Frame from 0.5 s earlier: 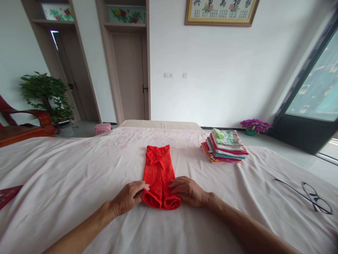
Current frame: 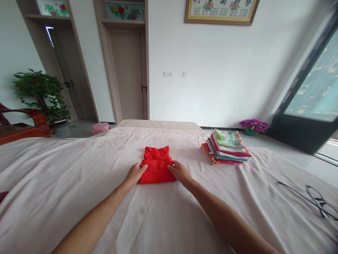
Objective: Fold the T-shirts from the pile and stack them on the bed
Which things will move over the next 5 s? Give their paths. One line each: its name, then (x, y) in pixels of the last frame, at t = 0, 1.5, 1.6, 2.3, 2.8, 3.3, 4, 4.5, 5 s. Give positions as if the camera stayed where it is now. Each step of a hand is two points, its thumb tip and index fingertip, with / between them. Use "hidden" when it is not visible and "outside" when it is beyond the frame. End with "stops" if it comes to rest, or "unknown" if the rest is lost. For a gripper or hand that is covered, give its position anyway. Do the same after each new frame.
red T-shirt: (157, 167) (154, 168) (154, 168) (153, 169) (154, 169) (155, 166) (182, 158) (207, 146) (229, 136)
left hand: (147, 165)/(145, 169) (140, 157)/(142, 158) (141, 157)/(142, 157) (150, 169)/(149, 162) (149, 171)/(145, 161) (147, 176)/(151, 164) (156, 177)/(161, 166) (155, 175)/(158, 169) (157, 175)/(158, 169)
right hand: (170, 167)/(169, 167) (167, 154)/(165, 154) (167, 154)/(165, 154) (156, 169)/(154, 167) (162, 165)/(162, 161) (161, 175)/(159, 178) (189, 155)/(189, 153) unknown

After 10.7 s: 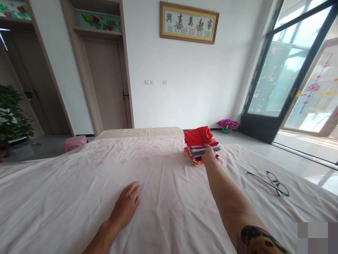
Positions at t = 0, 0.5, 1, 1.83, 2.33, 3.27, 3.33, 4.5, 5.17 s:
red T-shirt: (200, 136) (185, 137) (143, 205) (145, 206) (156, 201) hidden hidden (49, 194) (49, 194)
white T-shirt with green print and lime trim: hidden hidden (128, 170) (129, 169) (129, 169) (129, 169) (129, 169) (118, 179) (130, 189)
stack of folded T-shirts: (200, 150) (184, 152) (159, 177) (137, 199) stops
left hand: (139, 195)/(143, 186) (134, 186)/(136, 175) (140, 187)/(135, 171) (123, 182)/(126, 180) (99, 177)/(101, 176) unknown
right hand: (205, 144)/(207, 144) (191, 148)/(193, 147) (157, 184)/(157, 183) (152, 179)/(152, 181) (173, 159)/(173, 157) (163, 171)/(161, 167) (160, 172)/(159, 167) (145, 186)/(142, 178) (157, 165)/(158, 170)

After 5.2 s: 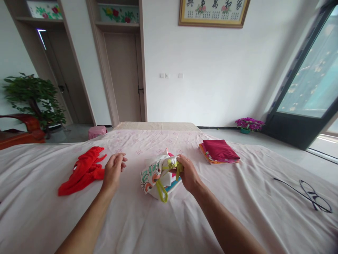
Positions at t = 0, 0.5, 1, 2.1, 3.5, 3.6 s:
white T-shirt with green print and lime trim: (158, 176) (154, 175) (159, 188) (101, 165) stops
white T-shirt with salmon trim: hidden hidden hidden (152, 177) (99, 167) (96, 194)
bright pink T-shirt: hidden hidden hidden (180, 169) (180, 169) (163, 168)
left hand: (126, 157)/(126, 156) (128, 164)/(129, 155) (143, 168)/(144, 169) (150, 169)/(149, 164) (83, 147)/(84, 145) (92, 154)/(80, 145)
right hand: (176, 158)/(176, 163) (184, 151)/(186, 159) (182, 153)/(178, 161) (166, 181)/(157, 181) (178, 167)/(174, 161) (180, 169)/(177, 160)

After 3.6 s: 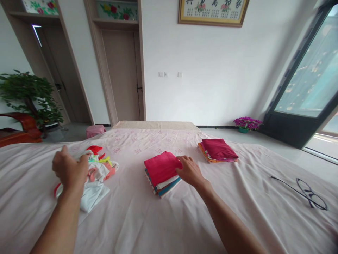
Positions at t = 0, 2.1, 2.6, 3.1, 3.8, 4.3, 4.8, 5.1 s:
bright pink T-shirt: (162, 167) (146, 172) (118, 157) (85, 171) stops
white T-shirt: hidden hidden (165, 170) (165, 170) (154, 162) (157, 167) (157, 167) (154, 167)
left hand: (89, 154)/(77, 144) (143, 172)/(143, 161) (96, 145)/(97, 146) (116, 153)/(114, 150) (138, 162)/(139, 163) (140, 167)/(139, 161) (129, 166)/(130, 166) (119, 162)/(120, 161)
right hand: (179, 169)/(176, 159) (180, 151)/(179, 157) (181, 154)/(181, 152) (181, 167)/(178, 165) (175, 162)/(174, 160) (176, 168)/(175, 170) (180, 159)/(179, 161) (191, 161)/(189, 162)

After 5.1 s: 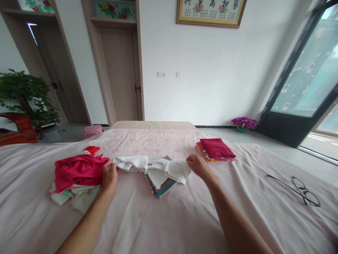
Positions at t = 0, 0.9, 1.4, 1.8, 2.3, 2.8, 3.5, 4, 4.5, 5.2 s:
white T-shirt: (152, 167) (155, 165) (168, 178) (122, 170) (84, 164) (84, 167) stops
teal and orange striped T-shirt: (165, 185) (165, 185) (165, 185) (165, 185) (163, 175) (165, 171) (164, 171) (147, 164) (163, 170) (161, 172)
left hand: (117, 163)/(118, 161) (114, 164)/(113, 157) (141, 167)/(144, 163) unknown
right hand: (189, 161)/(187, 162) (182, 153)/(181, 158) (177, 157)/(177, 161) (178, 163)/(175, 162) (178, 171)/(179, 170) (172, 159)/(173, 162) (175, 155)/(173, 157) (172, 176)/(171, 169) (192, 158)/(189, 158) (172, 171)/(171, 173)

